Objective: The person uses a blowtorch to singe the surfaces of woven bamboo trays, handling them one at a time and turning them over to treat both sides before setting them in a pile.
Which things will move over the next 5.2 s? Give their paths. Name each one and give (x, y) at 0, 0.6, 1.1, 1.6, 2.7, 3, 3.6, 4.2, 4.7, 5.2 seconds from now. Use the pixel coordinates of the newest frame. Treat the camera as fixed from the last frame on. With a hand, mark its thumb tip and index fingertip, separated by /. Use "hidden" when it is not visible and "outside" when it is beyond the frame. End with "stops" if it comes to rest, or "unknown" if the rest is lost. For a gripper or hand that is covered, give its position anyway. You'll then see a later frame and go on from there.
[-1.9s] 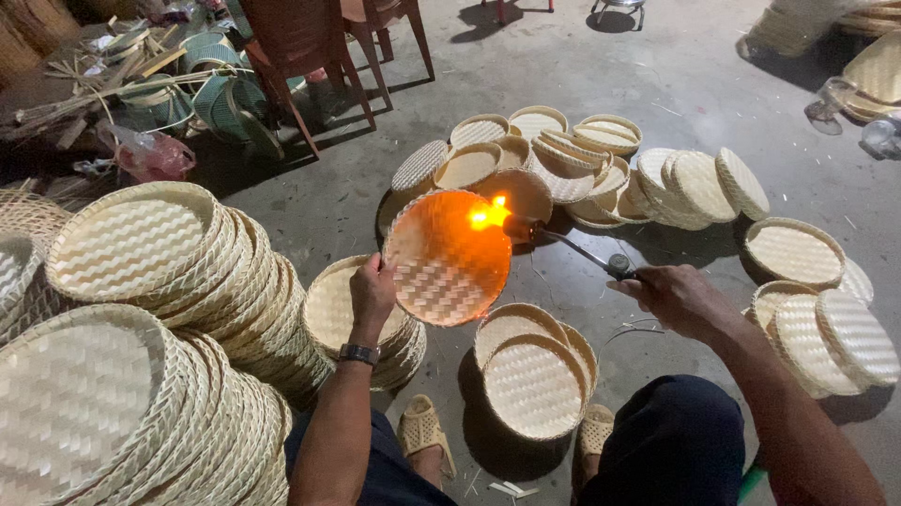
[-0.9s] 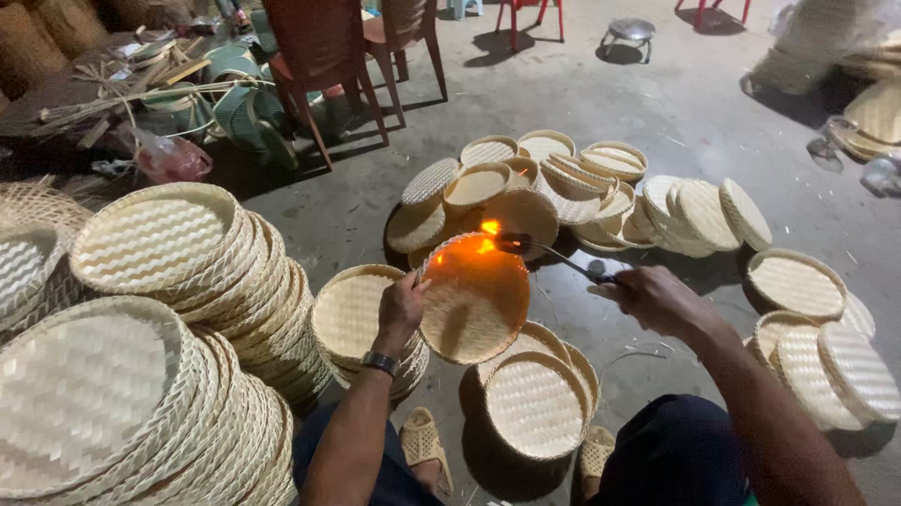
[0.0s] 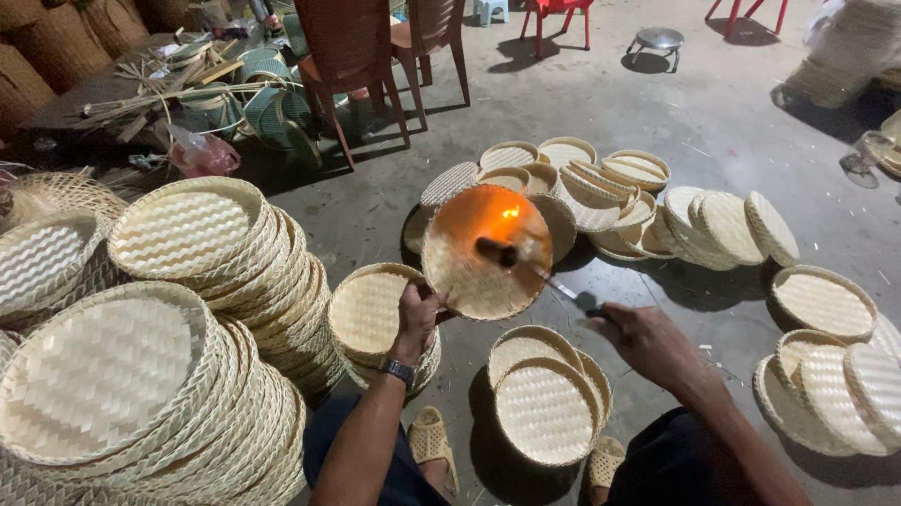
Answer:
gas blowtorch: (558, 287) (644, 211) (648, 201) (590, 234) (543, 305) (553, 298) (562, 304) (572, 303) (571, 275) (551, 283)
round woven bamboo tray: (487, 253) (507, 267) (566, 290) (495, 268) (407, 209) (424, 214) (432, 236) (439, 266) (452, 281) (467, 284)
left hand: (446, 289)/(438, 282) (497, 326)/(485, 303) (525, 348)/(512, 313) (440, 298)/(443, 298) (386, 276)/(381, 269) (390, 270)/(387, 261) (384, 272)/(388, 264) (386, 280)/(388, 285) (397, 286)/(398, 292) (417, 281)/(408, 254)
right hand: (593, 327)/(593, 325) (638, 270)/(637, 280) (655, 274)/(653, 274) (625, 295)/(617, 286) (576, 349)/(584, 351) (589, 340)/(595, 335) (603, 344)/(608, 348) (607, 342)/(615, 346) (600, 308)/(617, 320) (578, 314)/(585, 319)

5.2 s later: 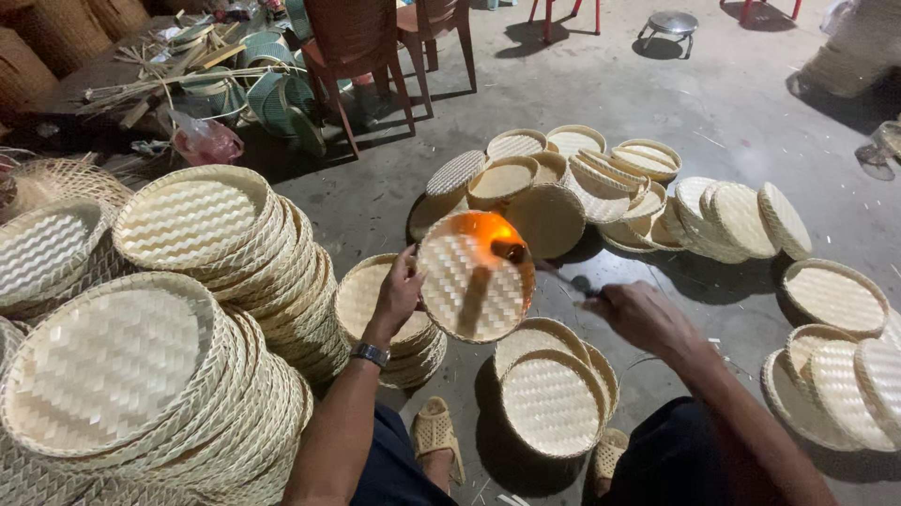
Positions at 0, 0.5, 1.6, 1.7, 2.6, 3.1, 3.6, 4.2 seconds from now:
gas blowtorch: (560, 275) (578, 281) (671, 303) (641, 300) (590, 271) (557, 284) (586, 277) (545, 302)
round woven bamboo tray: (474, 275) (476, 281) (503, 260) (487, 251) (485, 266) (481, 265) (480, 260) (435, 243)
left hand: (423, 272)/(415, 245) (440, 282)/(436, 259) (475, 277)/(471, 275) (473, 269)/(462, 270) (430, 264)/(444, 257) (434, 269)/(449, 261) (424, 267)/(434, 256) (403, 261)/(413, 255)
right hand: (588, 307)/(594, 312) (611, 314)/(624, 319) (709, 356)/(704, 344) (678, 352)/(672, 346) (632, 323)/(625, 316) (605, 328)/(608, 336) (625, 321)/(621, 327) (592, 337)/(598, 334)

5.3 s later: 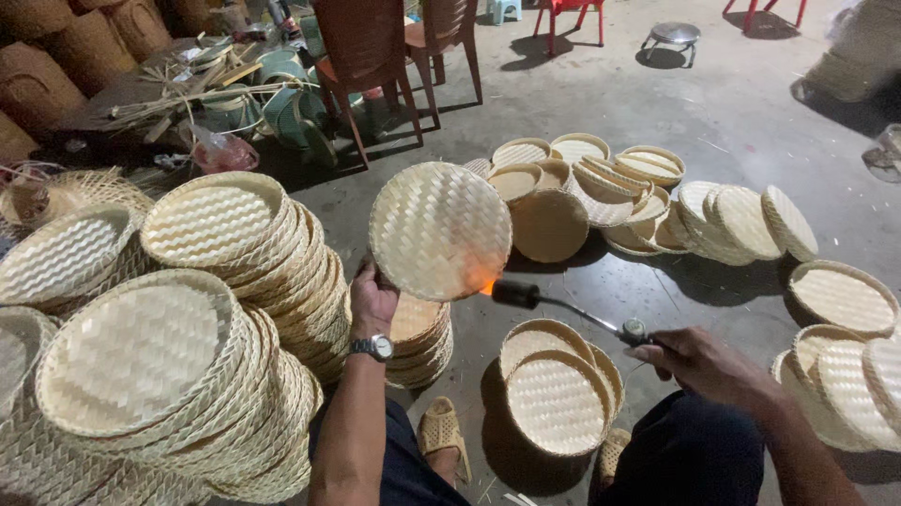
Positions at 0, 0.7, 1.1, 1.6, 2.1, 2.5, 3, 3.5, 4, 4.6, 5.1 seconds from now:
gas blowtorch: (591, 318) (625, 295) (627, 283) (558, 290) (576, 329) (661, 234) (641, 247) (562, 318) (507, 347) (611, 274) (616, 277)
round woven bamboo tray: (439, 231) (455, 265) (470, 292) (474, 290) (460, 307) (455, 258) (410, 270) (403, 303) (406, 303) (402, 303) (396, 301)
left hand: (365, 252)/(375, 240) (381, 257)/(385, 253) (410, 265)/(421, 264) (425, 263)/(465, 264) (406, 265)/(455, 262) (462, 264)/(455, 255) (427, 296)/(434, 296) (433, 301)/(431, 305) (387, 315)/(386, 311) (402, 338)/(410, 339) (403, 341)/(407, 339)
right hand: (644, 353)/(640, 362) (680, 334)/(693, 364) (678, 316)/(698, 346) (613, 323)/(622, 326) (630, 357)/(648, 365) (707, 271)/(706, 275) (672, 293)/(688, 291) (607, 345)/(609, 342) (547, 350)/(561, 359) (649, 316)/(667, 317) (652, 318)/(670, 319)

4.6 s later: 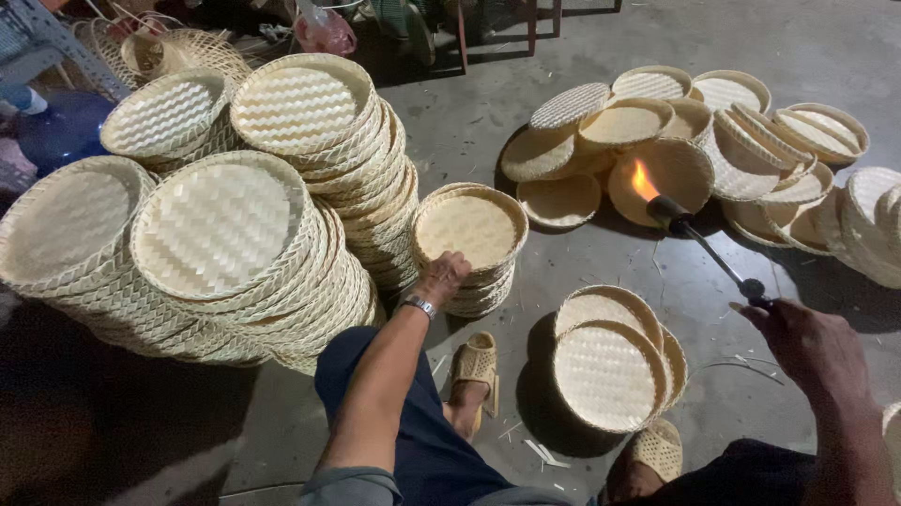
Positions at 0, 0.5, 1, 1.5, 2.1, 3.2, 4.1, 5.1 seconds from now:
gas blowtorch: (715, 256) (720, 260) (756, 256) (756, 285) (738, 279) (708, 262) (718, 267) (670, 239)
round woven bamboo tray: (608, 375) (608, 375) (608, 375) (603, 372) (600, 209) (564, 168) (573, 211) (583, 257)
left hand: (461, 265)/(468, 267) (461, 267)/(465, 267) (554, 342)/(544, 335) (569, 370)/(552, 373) (550, 247)/(547, 258) (502, 198)/(505, 206) (508, 209)/(499, 221) (528, 231)/(525, 225)
right hand: (746, 314)/(768, 321) (749, 319)/(771, 324) (773, 324)/(790, 322) (774, 344)/(794, 352) (764, 342)/(782, 349) (743, 327)/(746, 325) (753, 323)/(758, 330) (707, 289)/(711, 290)

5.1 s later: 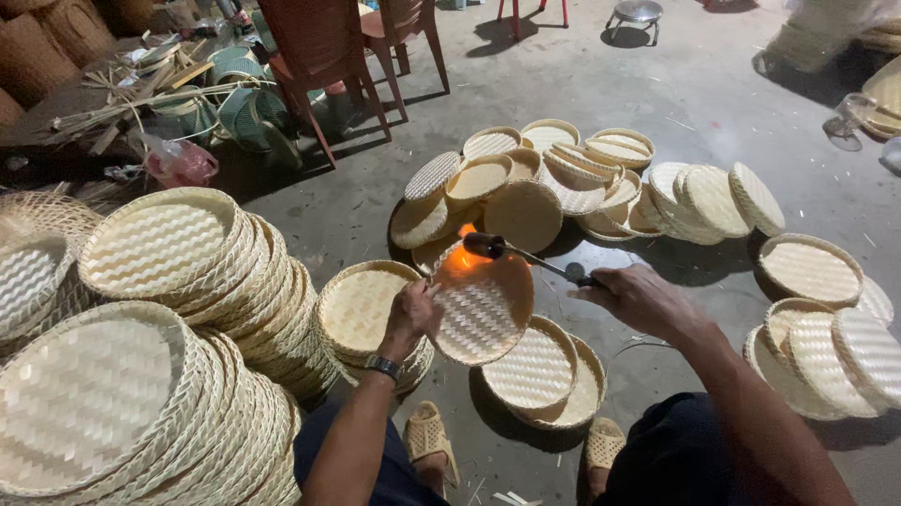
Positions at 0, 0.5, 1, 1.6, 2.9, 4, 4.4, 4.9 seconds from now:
gas blowtorch: (543, 263) (533, 276) (567, 266) (617, 217) (549, 234) (538, 275) (530, 290) (528, 314)
round woven bamboo tray: (479, 302) (481, 300) (468, 292) (486, 257) (546, 349) (466, 274) (440, 245) (412, 235)
left hand: (432, 292)/(428, 288) (434, 291)/(435, 285) (425, 289)/(427, 291) (459, 320)/(462, 311) (511, 281)/(517, 287) (412, 285)/(419, 278) (389, 273)/(394, 264) (371, 272)/(371, 259)
right hand: (584, 294)/(589, 294) (578, 304)/(586, 304) (604, 302)/(607, 301) (628, 279)/(636, 281) (587, 295)/(589, 281) (574, 316)/(579, 312) (570, 338)/(581, 337) (574, 344)/(581, 348)

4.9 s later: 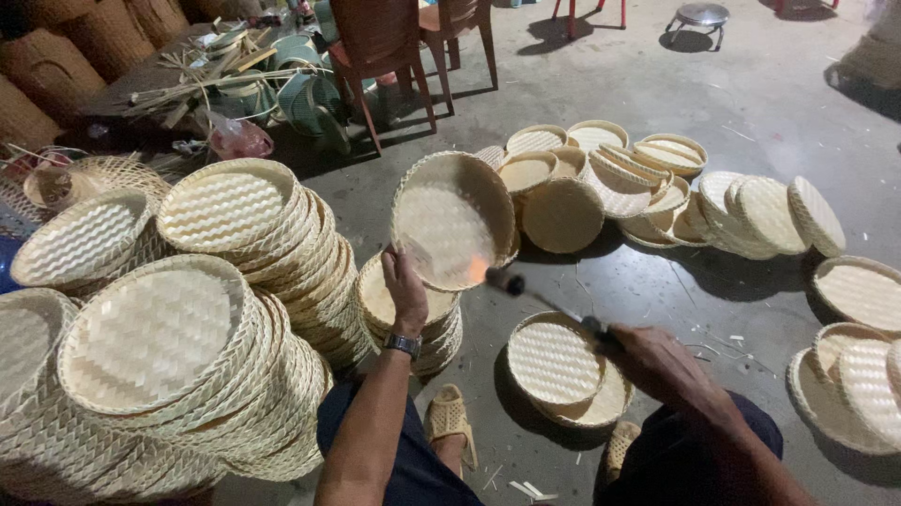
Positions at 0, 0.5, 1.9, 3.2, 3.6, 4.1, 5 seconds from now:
gas blowtorch: (560, 309) (573, 301) (594, 277) (620, 283) (589, 288) (595, 276) (562, 313)
round woven bamboo tray: (452, 221) (450, 223) (468, 269) (487, 262) (497, 268) (496, 261) (483, 234)
left hand: (410, 253)/(410, 241) (396, 252)/(404, 244) (422, 241)/(423, 236) (483, 254)/(467, 255) (445, 243)/(445, 267) (434, 261)/(444, 255) (427, 261)/(445, 245)
right hand: (605, 343)/(612, 349) (615, 341)/(618, 342) (622, 314)/(637, 317) (652, 335)/(650, 328) (628, 336)/(635, 335) (638, 329)/(631, 317) (608, 351)/(611, 352)

